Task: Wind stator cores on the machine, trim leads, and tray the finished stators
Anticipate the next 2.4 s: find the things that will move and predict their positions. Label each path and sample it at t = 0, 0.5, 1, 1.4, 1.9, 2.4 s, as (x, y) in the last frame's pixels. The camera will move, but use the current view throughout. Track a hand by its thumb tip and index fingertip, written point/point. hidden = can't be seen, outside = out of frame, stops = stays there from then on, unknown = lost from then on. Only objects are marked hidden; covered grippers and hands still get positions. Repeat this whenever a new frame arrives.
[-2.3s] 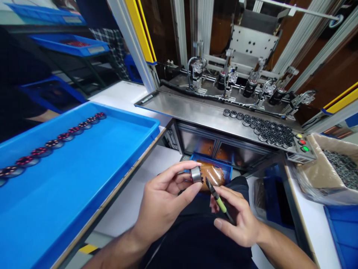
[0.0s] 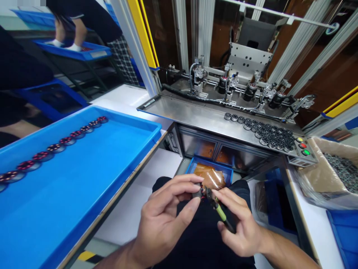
green and black cutting pliers: (220, 211) (220, 212) (226, 204) (232, 219) (225, 222) (224, 219)
left hand: (195, 198)/(202, 192) (194, 200)/(201, 195) (194, 200)/(200, 195) (193, 195)/(200, 190) (189, 201)/(194, 192) (188, 203)/(189, 192)
right hand: (223, 225)/(214, 192) (223, 225)/(212, 193) (228, 221)/(218, 190) (241, 249)/(225, 205) (233, 263)/(218, 210) (233, 259)/(214, 208)

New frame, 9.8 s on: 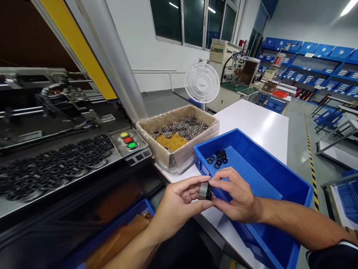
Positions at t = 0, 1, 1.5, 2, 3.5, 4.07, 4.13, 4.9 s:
steel stator core: (204, 191) (189, 189) (193, 205) (190, 203) (194, 207) (196, 215) (196, 216) (195, 222)
black plastic end cap: (209, 192) (189, 194) (187, 208) (184, 205) hidden hidden hidden hidden
black plastic end cap: hidden hidden (224, 161) (200, 201) (201, 209) (200, 220) (200, 220) (198, 227)
left hand: (214, 207)/(211, 180) (188, 192)/(188, 180) (200, 218)/(201, 192) (200, 221)/(197, 186) (204, 222)/(205, 194) (198, 229)/(204, 196) (198, 231)/(203, 199) (194, 227)/(204, 207)
right hand: (212, 198)/(210, 186) (227, 154)/(226, 149) (227, 163)/(226, 162) (197, 213)/(198, 212) (206, 215)/(199, 208) (201, 224)/(191, 201) (200, 224)/(191, 203) (199, 236)/(192, 208)

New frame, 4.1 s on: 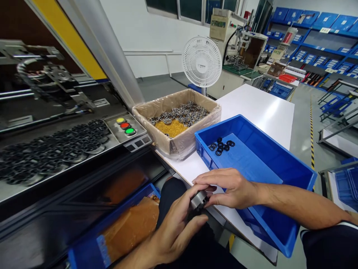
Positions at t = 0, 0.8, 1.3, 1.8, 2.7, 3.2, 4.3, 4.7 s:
steel stator core: (198, 200) (197, 205) outside hidden hidden hidden hidden hidden
steel stator core: hidden hidden hidden hidden hidden (204, 159) (205, 177) (204, 177)
black plastic end cap: hidden hidden hidden hidden (218, 150) (219, 159) (211, 178) (211, 178)
left hand: (201, 213)/(206, 184) (196, 210)/(207, 191) outside outside (176, 119)/(173, 116) (205, 163)/(209, 151) (215, 192)/(213, 165) (215, 191)/(214, 165)
right hand: (203, 208)/(193, 187) (202, 218)/(194, 192) unknown

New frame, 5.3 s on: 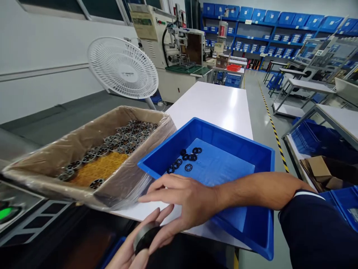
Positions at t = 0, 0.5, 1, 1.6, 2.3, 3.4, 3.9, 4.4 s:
steel stator core: (141, 233) (148, 224) (112, 262) (122, 268) outside hidden hidden hidden
black plastic end cap: (149, 241) (149, 231) outside hidden hidden hidden hidden hidden
black plastic end cap: hidden hidden (195, 157) outside outside hidden hidden hidden
right hand: (144, 253)/(139, 212) (193, 155)/(191, 149) (191, 162)/(189, 155) (138, 267)/outside outside unknown

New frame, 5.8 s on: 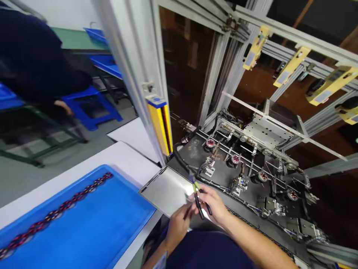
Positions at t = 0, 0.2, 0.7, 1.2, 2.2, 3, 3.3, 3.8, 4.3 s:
green and black cutting pliers: (198, 196) (191, 167) (196, 156) (199, 148) (192, 176) (227, 168) (228, 167) (255, 203) (259, 192)
left hand: (191, 209)/(194, 206) (197, 207)/(199, 206) (197, 209)/(194, 209) (196, 210)/(194, 208) (198, 207)/(195, 207) (199, 208)/(198, 207) (200, 208)/(199, 207) (200, 210)/(198, 207) (201, 212)/(198, 207)
right hand: (196, 195)/(193, 190) (193, 163)/(191, 162) unknown

